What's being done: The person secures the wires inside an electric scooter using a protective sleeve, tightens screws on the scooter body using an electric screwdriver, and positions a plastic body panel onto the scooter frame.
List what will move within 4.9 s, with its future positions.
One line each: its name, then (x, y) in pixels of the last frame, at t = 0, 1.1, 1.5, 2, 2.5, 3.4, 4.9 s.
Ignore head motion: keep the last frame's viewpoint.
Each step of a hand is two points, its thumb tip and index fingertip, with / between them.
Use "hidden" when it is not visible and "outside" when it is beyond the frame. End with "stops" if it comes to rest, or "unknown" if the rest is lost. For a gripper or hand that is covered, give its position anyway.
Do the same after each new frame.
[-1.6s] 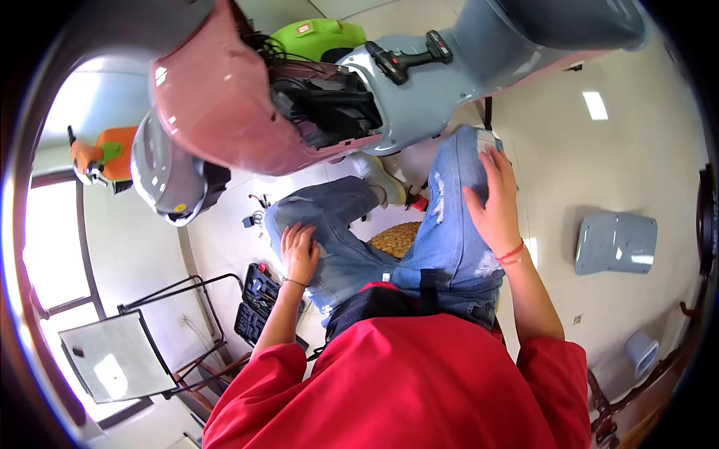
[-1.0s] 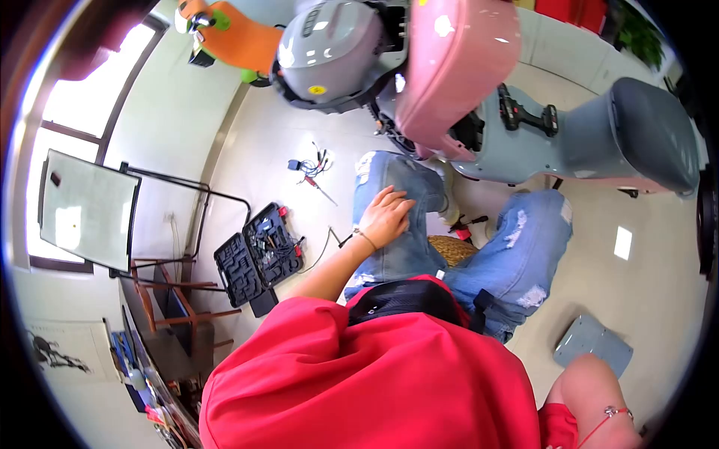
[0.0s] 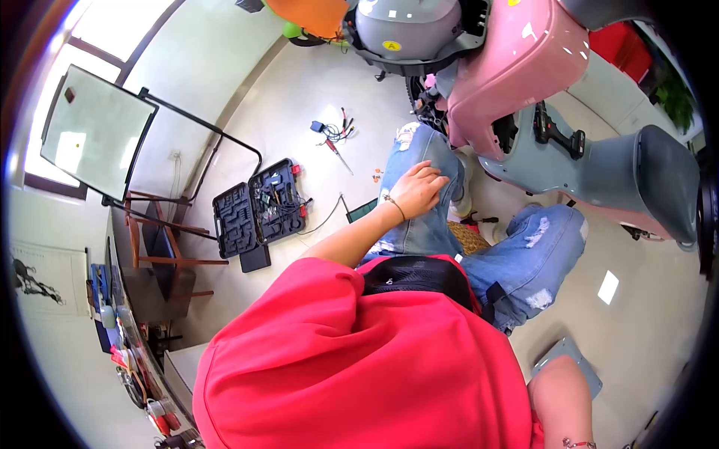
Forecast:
black cordless drill driver: (550, 130) (550, 130) (550, 130) (550, 130) (550, 130) (550, 130) (563, 146)
left hand: (438, 194)/(448, 181) (412, 197)/(416, 188) (403, 189)/(405, 177) (382, 186)/(386, 169) (376, 205)/(380, 187) (537, 53)/(524, 19) (506, 49)/(465, 14)

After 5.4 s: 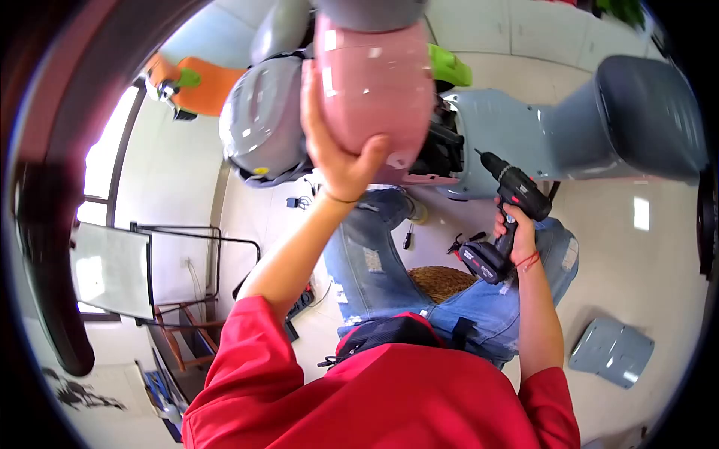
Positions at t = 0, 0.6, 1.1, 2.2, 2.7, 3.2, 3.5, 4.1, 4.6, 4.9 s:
black cordless drill driver: (512, 209) (474, 253) (315, 299) (231, 231) (235, 243) (250, 264) (261, 269) (264, 269) (278, 246) (287, 237)
left hand: (398, 137)/(307, 76) (341, 240)/(349, 230) (305, 268)/(321, 234) (261, 254)/(278, 210) (264, 269)/(280, 234) (282, 281)/(287, 258) (292, 288)/(294, 262) (289, 282)/(291, 266) (293, 247)/(303, 234) (293, 247)/(308, 233)
right hand: (508, 204)/(498, 201) (487, 246)/(473, 240) (361, 308)/(361, 278) (289, 275)/(270, 218) (265, 238)/(257, 225) (215, 129)/(228, 88) (221, 110)/(237, 76) (228, 101)/(242, 79) (216, 128)/(223, 99) (226, 131)/(219, 97)

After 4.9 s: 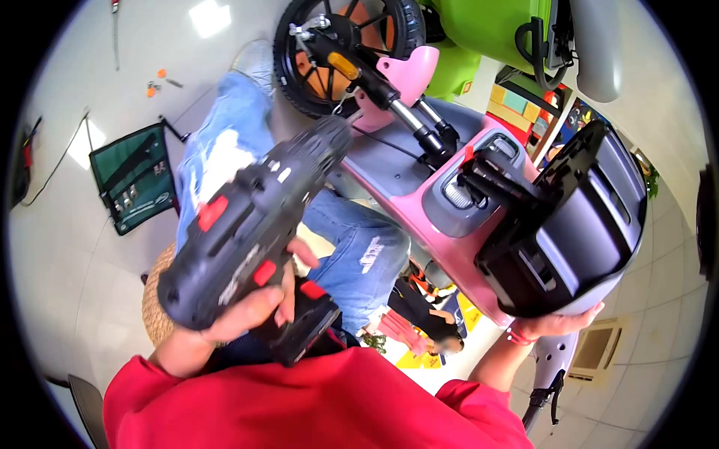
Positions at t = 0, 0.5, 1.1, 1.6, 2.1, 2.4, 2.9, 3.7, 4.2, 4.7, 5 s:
black cordless drill driver: (249, 247) (246, 265) (227, 249) (226, 251) (250, 209) (267, 223) (300, 256) (313, 279) (365, 327) (407, 332) (420, 323)
left hand: (281, 297)/(298, 240) (283, 321)/(273, 309) (282, 320)/(271, 321) (266, 304)/(264, 311) (262, 289)/(283, 254) (303, 285)/(319, 236) (325, 282)/(325, 230) (338, 284)/(341, 256) (369, 319)/(367, 301) (390, 351)/(426, 331) (446, 355)/(458, 346)
right hand: (579, 313)/(599, 295) (588, 315)/(600, 293) (594, 307)/(600, 285) (598, 301)/(601, 276) (598, 294)/(600, 266) (597, 297)/(601, 268) (594, 302)/(606, 268) (560, 315)/(594, 307) (347, 356)/(383, 316) (408, 339)/(404, 332) (418, 332)/(419, 321)

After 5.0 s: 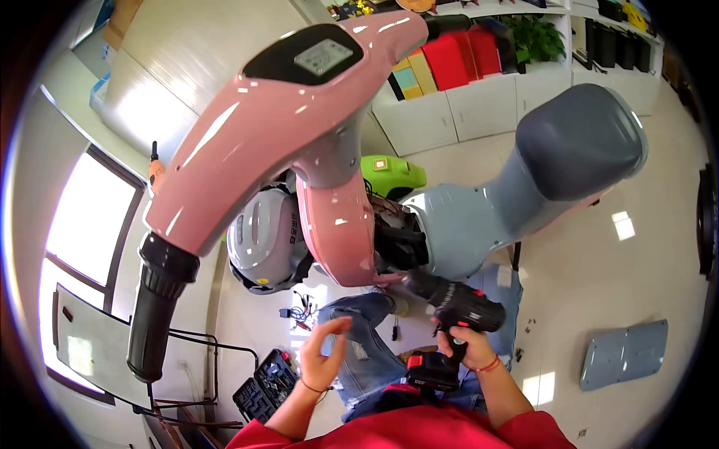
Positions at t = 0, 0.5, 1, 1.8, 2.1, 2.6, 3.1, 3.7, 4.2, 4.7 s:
black cordless drill driver: (458, 320) (466, 198) (437, 232) (430, 255) (429, 255) (424, 243) (428, 248) (430, 249) (430, 263) (429, 257)
small silver screw: hidden hidden hidden (352, 164) (352, 164) (352, 164) (352, 164) (352, 164) (348, 179) (350, 172)
left hand: (340, 338)/(342, 322) (332, 181)/(312, 159) (336, 184)/(323, 183) (331, 192)/(328, 196) (331, 197)/(330, 199) (336, 191)/(319, 186) (336, 185)/(332, 192) (342, 180)/(331, 190) (343, 178)/(329, 192) (340, 177)/(323, 192)
right hand: (452, 333)/(438, 321) (469, 220)/(433, 208) (429, 265)/(415, 248) (425, 276)/(410, 257) (414, 269)/(409, 256) (432, 242)/(424, 207) (427, 257)/(422, 230) (424, 279)/(412, 257) (418, 287)/(409, 268) (417, 279)/(417, 259)

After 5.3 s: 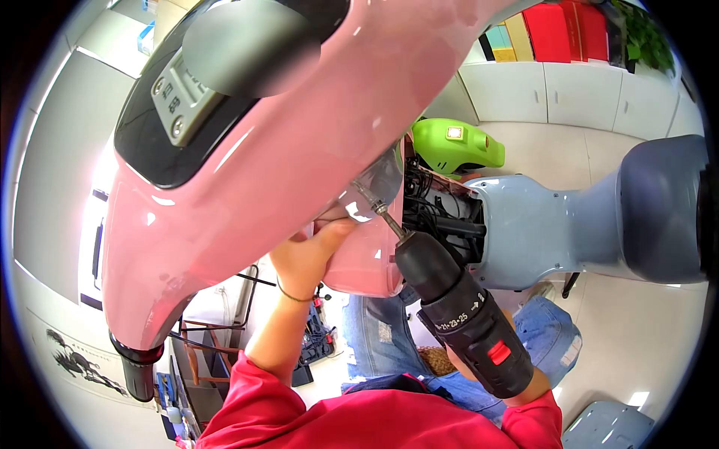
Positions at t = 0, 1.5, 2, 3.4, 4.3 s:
black cordless drill driver: (466, 320) (493, 325) (503, 332) (350, 360) (313, 327)
small silver screw: (377, 207) (384, 217) (343, 298) hidden hidden
left hand: (351, 218)/(327, 206) (376, 226)/(399, 235) (336, 293)/(355, 321) (279, 310)/(282, 320) (305, 319)/(317, 325)
right hand: (441, 341)/(441, 317) (472, 334)/(474, 314) (478, 345)/(482, 315) (343, 408)/(318, 379) (329, 377)/(284, 357)

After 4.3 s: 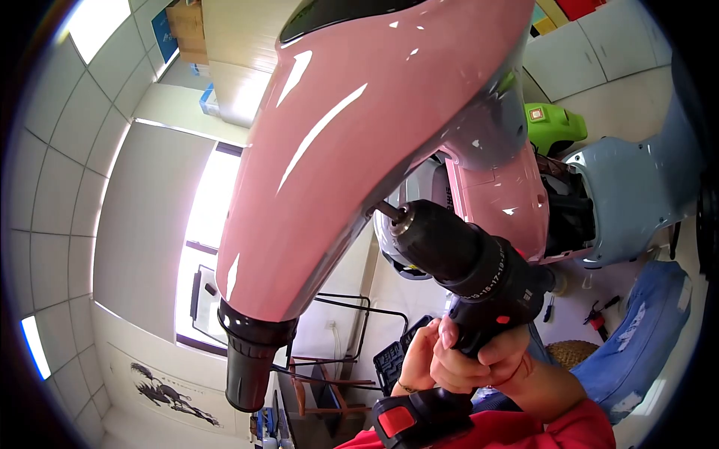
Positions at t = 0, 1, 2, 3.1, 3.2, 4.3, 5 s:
black cordless drill driver: (472, 297) (468, 297) (449, 328) (461, 345) (462, 345) (479, 321) (644, 337)
left hand: (439, 322)/(453, 326) (440, 320)/(453, 323) (435, 329)/(434, 337) (450, 333)/(450, 340) (450, 333)/(450, 341) (461, 335)/(467, 340) (485, 323)/(514, 306)
right hand: (493, 360)/(437, 344) (497, 355)/(454, 350) (494, 365)/(461, 367) (487, 397)/(450, 385) (485, 397)/(450, 384) (500, 383)/(442, 362) (626, 380)/(620, 344)

